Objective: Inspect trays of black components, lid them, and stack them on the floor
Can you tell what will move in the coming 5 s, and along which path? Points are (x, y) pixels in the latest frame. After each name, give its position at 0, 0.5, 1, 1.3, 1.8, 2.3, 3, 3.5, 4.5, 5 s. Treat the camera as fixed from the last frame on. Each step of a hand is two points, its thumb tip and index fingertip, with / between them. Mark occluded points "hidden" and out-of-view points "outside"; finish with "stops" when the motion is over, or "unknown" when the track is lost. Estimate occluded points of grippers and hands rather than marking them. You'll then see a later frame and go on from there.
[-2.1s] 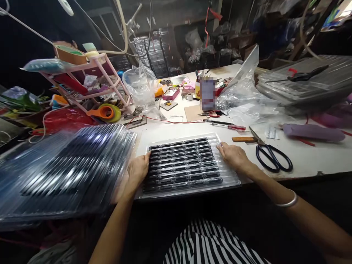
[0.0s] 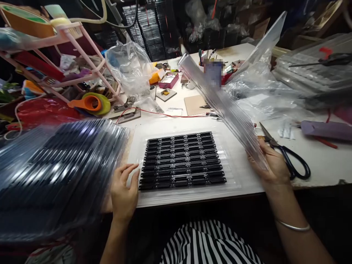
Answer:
clear tray of black strip components: (183, 162) (183, 162) (183, 162) (183, 162) (183, 162) (183, 162) (183, 162) (183, 162) (183, 162) (185, 171)
clear ribbed plastic lid: (225, 114) (221, 101) (211, 101) (207, 101) (200, 119) (176, 93) (182, 160) (181, 164) (181, 163) (185, 170)
left hand: (138, 171)/(139, 164) (174, 177)/(177, 175) (176, 175)/(179, 175) (172, 176)/(175, 169) (135, 150)/(140, 147) (107, 156)/(114, 154) (127, 187)/(130, 180) (130, 179)/(132, 170) (165, 158)/(159, 142) (134, 191)/(140, 172)
right hand: (258, 139)/(251, 135) (259, 139)/(248, 137) (259, 139)/(246, 135) (259, 138)/(251, 133) (261, 133)/(259, 115) (250, 135)/(240, 122) (232, 173)/(228, 156) (233, 172)/(232, 152) (186, 164)/(185, 140) (226, 161)/(216, 150)

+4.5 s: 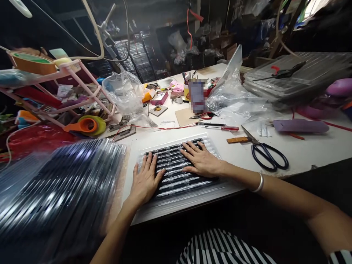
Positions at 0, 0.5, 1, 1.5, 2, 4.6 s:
clear tray of black strip components: (179, 172) (183, 178) (192, 202) (175, 163) (180, 173) (279, 213)
clear ribbed plastic lid: (179, 171) (183, 177) (192, 201) (175, 164) (180, 173) (285, 215)
left hand: (163, 169)/(157, 154) (136, 205)/(141, 186) (139, 224)/(142, 207) unknown
right hand: (183, 171)/(180, 149) (218, 163)/(209, 155) (241, 193)/(229, 177) (213, 139)/(217, 148) (193, 161)/(189, 150) (342, 213)/(334, 209)

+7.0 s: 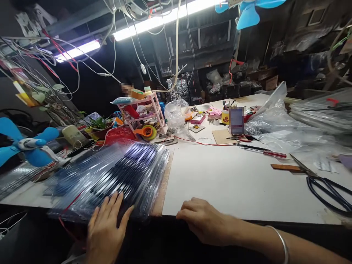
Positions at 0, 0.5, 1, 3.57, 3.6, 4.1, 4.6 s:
clear tray of black ridged components: (124, 176) (119, 188) (201, 205) (221, 182) (221, 184) (228, 208) (235, 208)
right hand: (191, 216)/(178, 218) (156, 154)/(156, 153) (247, 191)/(239, 188) (268, 189)/(261, 176) (271, 192)/(263, 179) (306, 217)/(295, 204) (283, 191)/(273, 196)

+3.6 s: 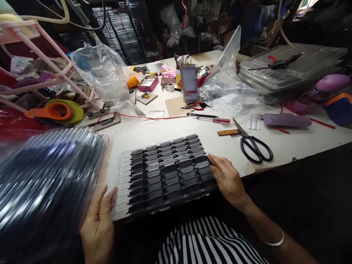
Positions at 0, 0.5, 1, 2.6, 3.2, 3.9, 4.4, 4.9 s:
clear tray of black ridged components: (165, 175) (172, 198) (177, 202) (165, 183) (169, 184) (162, 181) (161, 182) (161, 178)
left hand: (110, 196)/(106, 188) (101, 223)/(101, 213) (100, 200)/(115, 184) (110, 196)/(110, 179) (111, 191)/(114, 174) (103, 188)/(111, 174) (101, 187)/(108, 174) (90, 190)/(110, 174)
right hand: (212, 168)/(207, 155) (235, 182)/(229, 169) (222, 164)/(214, 168) (210, 153)/(201, 148) (213, 154)/(205, 154) (203, 159)/(197, 152) (204, 155)/(197, 148) (213, 152)/(204, 144)

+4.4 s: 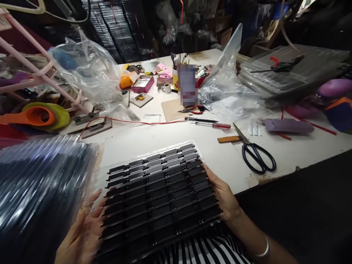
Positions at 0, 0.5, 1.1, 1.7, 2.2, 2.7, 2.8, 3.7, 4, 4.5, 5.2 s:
clear tray of black ridged components: (157, 202) (156, 198) (157, 199) (165, 194) (162, 192) (155, 187) (152, 189) (151, 187) (152, 188) (152, 189) (157, 185)
left hand: (87, 208)/(96, 190) (72, 215)/(98, 190) (95, 205)/(103, 188) (95, 209)/(101, 188) (90, 209)/(101, 188) (78, 213)/(96, 190) (91, 212)/(101, 189) (88, 210)/(98, 188) (88, 213)/(95, 189) (89, 219)/(92, 189) (87, 213)/(94, 189)
right hand: (205, 168)/(196, 159) (214, 165)/(204, 154) (216, 164)/(199, 156) (211, 170)/(204, 159) (203, 175)/(200, 173) (199, 168)/(191, 168) (200, 168)/(190, 169) (199, 167)/(187, 165) (205, 174)/(194, 168) (204, 175)/(193, 170) (201, 177)/(196, 169)

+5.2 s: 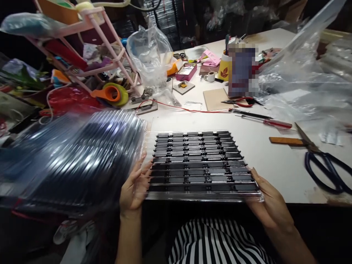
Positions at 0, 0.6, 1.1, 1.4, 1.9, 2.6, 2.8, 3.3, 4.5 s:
clear tray of black ridged components: (198, 164) (195, 161) (196, 160) (191, 160) (192, 157) (196, 158) (196, 158) (196, 157) (195, 152)
left hand: (142, 169)/(145, 154) (145, 167)/(149, 154) (147, 167)/(151, 154) (141, 169)/(151, 157) (144, 175)/(145, 159) (147, 179)/(148, 157) (150, 179)/(150, 156) (150, 179)/(149, 156) (147, 174)/(148, 157)
right hand: (249, 169)/(241, 161) (255, 170)/(246, 157) (252, 171)/(244, 159) (253, 169)/(245, 157) (254, 169)/(246, 157) (256, 170)/(248, 155) (257, 169)/(250, 157) (261, 169)/(249, 166) (250, 167)/(238, 163)

